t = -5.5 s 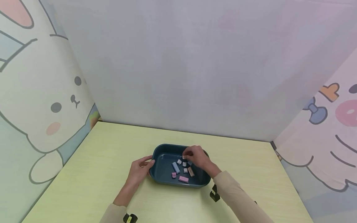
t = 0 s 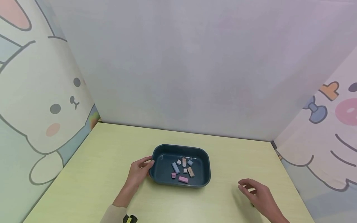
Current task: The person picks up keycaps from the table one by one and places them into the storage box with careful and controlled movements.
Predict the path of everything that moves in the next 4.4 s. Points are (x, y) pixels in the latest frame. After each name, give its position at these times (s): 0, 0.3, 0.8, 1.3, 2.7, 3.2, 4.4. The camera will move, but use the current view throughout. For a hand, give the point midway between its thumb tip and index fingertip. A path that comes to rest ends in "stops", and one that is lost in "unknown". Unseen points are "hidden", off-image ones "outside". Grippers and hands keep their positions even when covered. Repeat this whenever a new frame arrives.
black keycap: (252, 206) (252, 206) (252, 206) (252, 206) (252, 203) (251, 199) (245, 188)
right hand: (241, 188) (244, 192) (251, 198) (256, 203) (254, 209) (253, 204) (246, 191)

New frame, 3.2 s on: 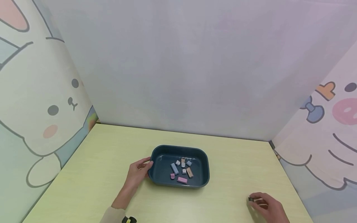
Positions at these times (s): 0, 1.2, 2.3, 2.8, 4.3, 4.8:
black keycap: (250, 199) (245, 187) (234, 177) (230, 173) (208, 164) (201, 164)
right hand: (252, 204) (245, 191) (236, 180) (232, 177) (208, 168) (202, 168)

